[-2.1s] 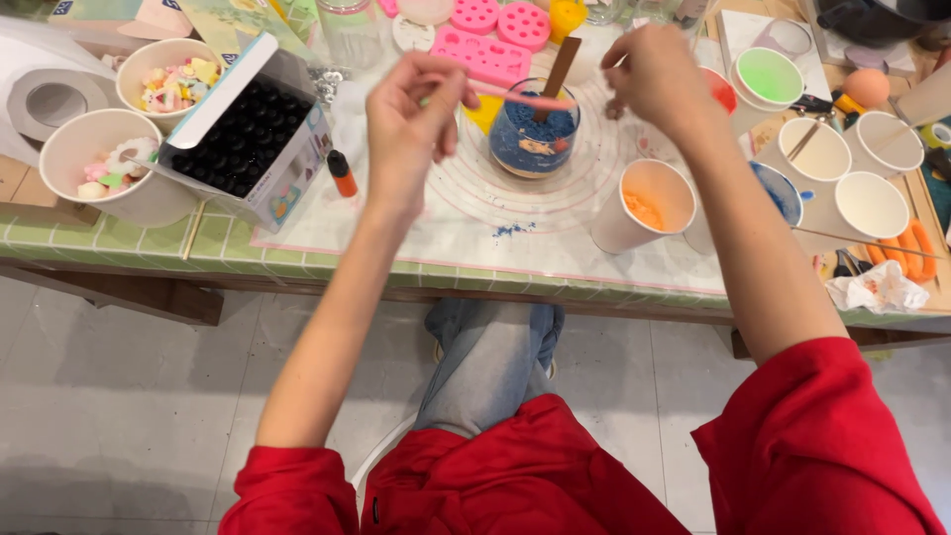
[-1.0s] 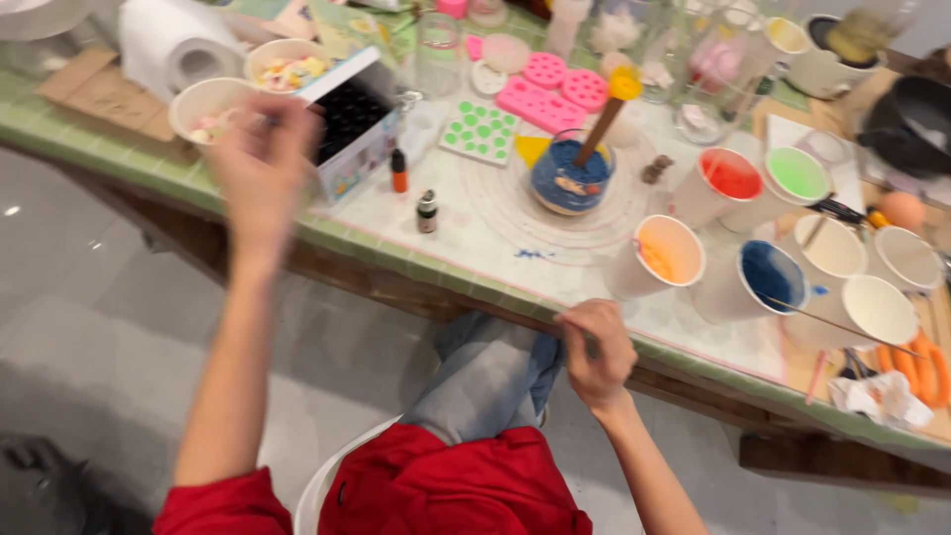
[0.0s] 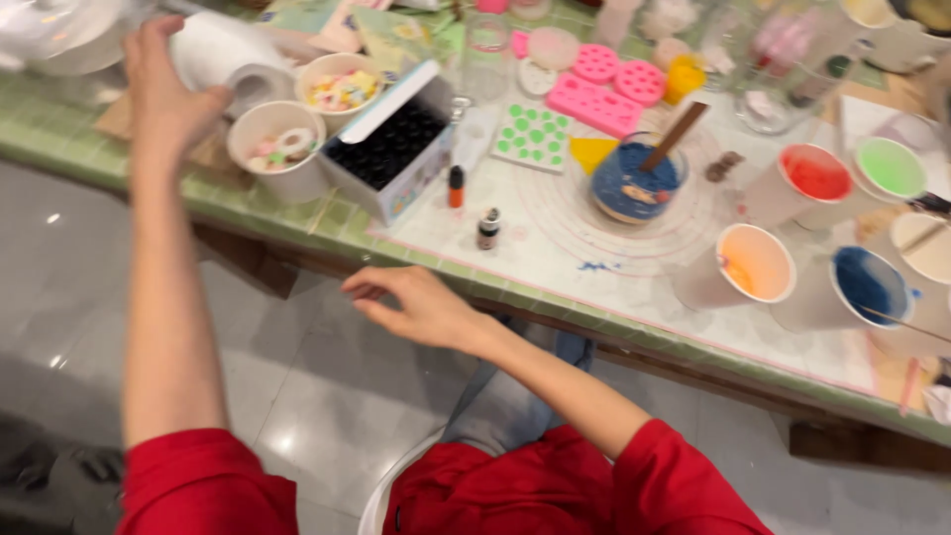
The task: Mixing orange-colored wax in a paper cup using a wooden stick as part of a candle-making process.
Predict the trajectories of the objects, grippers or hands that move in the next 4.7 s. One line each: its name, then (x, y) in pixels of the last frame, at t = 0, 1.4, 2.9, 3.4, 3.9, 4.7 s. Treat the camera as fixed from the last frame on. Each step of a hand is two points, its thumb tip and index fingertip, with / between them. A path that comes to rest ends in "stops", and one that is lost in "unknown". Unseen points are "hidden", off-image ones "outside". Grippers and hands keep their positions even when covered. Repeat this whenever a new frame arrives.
white paper towel roll: (230, 62) (452, 311) (95, 76) (221, 65) stops
white sheet of tissue: hidden hidden (550, 366) (540, 345) (580, 299) (564, 227)
left hand: (215, 97)/(175, 30) (464, 337)/(412, 316) (89, 110)/(27, 88) (174, 138)/(162, 103) (579, 263)/(574, 257) (602, 155)/(609, 146)
right hand: (360, 307)/(347, 288) (497, 372)/(475, 342) (531, 333)/(526, 329) (541, 309)/(523, 311) (583, 280)/(564, 264) (565, 292)/(581, 235)

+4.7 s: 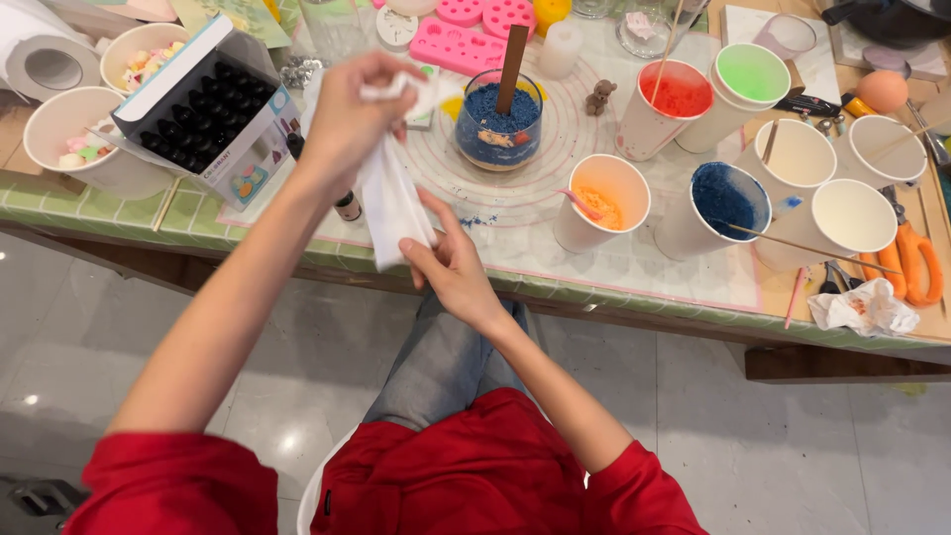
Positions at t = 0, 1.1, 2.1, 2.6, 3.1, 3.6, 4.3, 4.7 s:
white sheet of tissue: (394, 178) (469, 61) (486, 79) (490, 77) (490, 81) hidden hidden (448, 38)
left hand: (416, 93)/(422, 81) (471, 73)/(480, 67) (475, 87)/(487, 73) (481, 87)/(497, 70) (496, 87)/(495, 66) (501, 96)/(496, 68) (518, 95)/(499, 73) (473, 49)/(435, 46)
right hand: (406, 248)/(422, 185) (418, 216)/(404, 209) (420, 216)/(408, 209) (420, 217)/(408, 210) (420, 216)/(407, 210) (419, 216)/(406, 210) (418, 215)/(406, 210) (415, 217)/(399, 206)

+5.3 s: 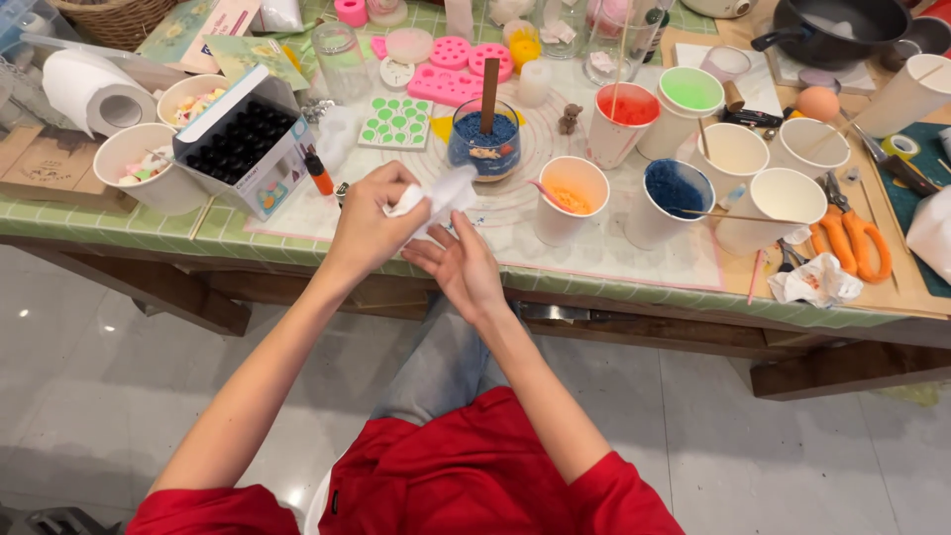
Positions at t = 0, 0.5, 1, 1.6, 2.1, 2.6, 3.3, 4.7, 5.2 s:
white sheet of tissue: (438, 198) (426, 227) (464, 76) (497, 117) (469, 94) hidden hidden hidden (433, 241)
left hand: (428, 200)/(423, 205) (423, 230)/(442, 217) (464, 82)/(466, 64) (490, 114)/(489, 96) (481, 94)/(491, 96) (481, 108)/(488, 99) (492, 119)/(485, 101) (408, 93)/(415, 81) (429, 219)/(439, 215)
right hand: (458, 212)/(428, 208) (438, 239)/(417, 228) (461, 238)/(448, 229) (469, 235)/(457, 228) (471, 236)/(460, 230) (472, 237)/(460, 230) (472, 236)/(461, 230) (452, 205)/(510, 176) (465, 227)/(487, 204)

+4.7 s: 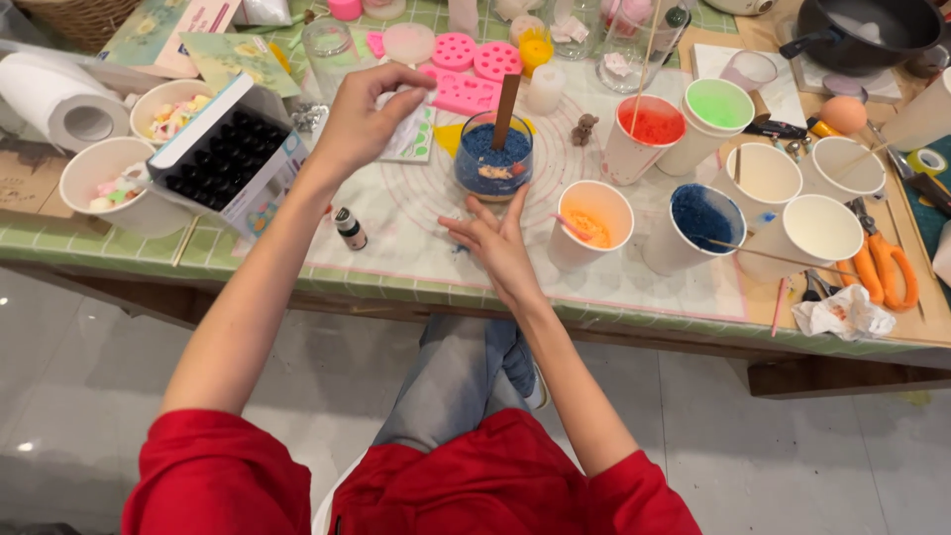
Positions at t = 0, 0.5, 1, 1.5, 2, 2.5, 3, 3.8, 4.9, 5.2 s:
pink stirring stick: (572, 226) (572, 226) (572, 226) (572, 226) (572, 226) (572, 226) (573, 230) (543, 176) hidden hidden
white sheet of tissue: hidden (448, 257) (667, 385) (790, 433) (784, 429) (862, 276) (862, 309) (862, 309) hidden hidden
paper cup of orange wax: (590, 223) (590, 223) (590, 223) (590, 223) (590, 223) (590, 223) (590, 223) (583, 192) (569, 110) (580, 113)
left hand: (427, 103)/(434, 89) (448, 241)/(459, 236) (668, 361)/(656, 356) (788, 420)/(788, 403) (684, 402)/(693, 391) (534, 259)/(532, 226) (588, 242)/(586, 226) (519, 158)/(529, 160) (528, 129)/(533, 121) (550, 116)/(558, 105)
right hand: (470, 221)/(530, 187) (486, 246)/(505, 217) (807, 436)/(792, 385) (830, 445)/(843, 411) (840, 427)/(827, 408) (935, 244)/(931, 227) (949, 321)/outside (560, 232)/(595, 170) (567, 154)/(548, 86) (568, 155)/(551, 91)

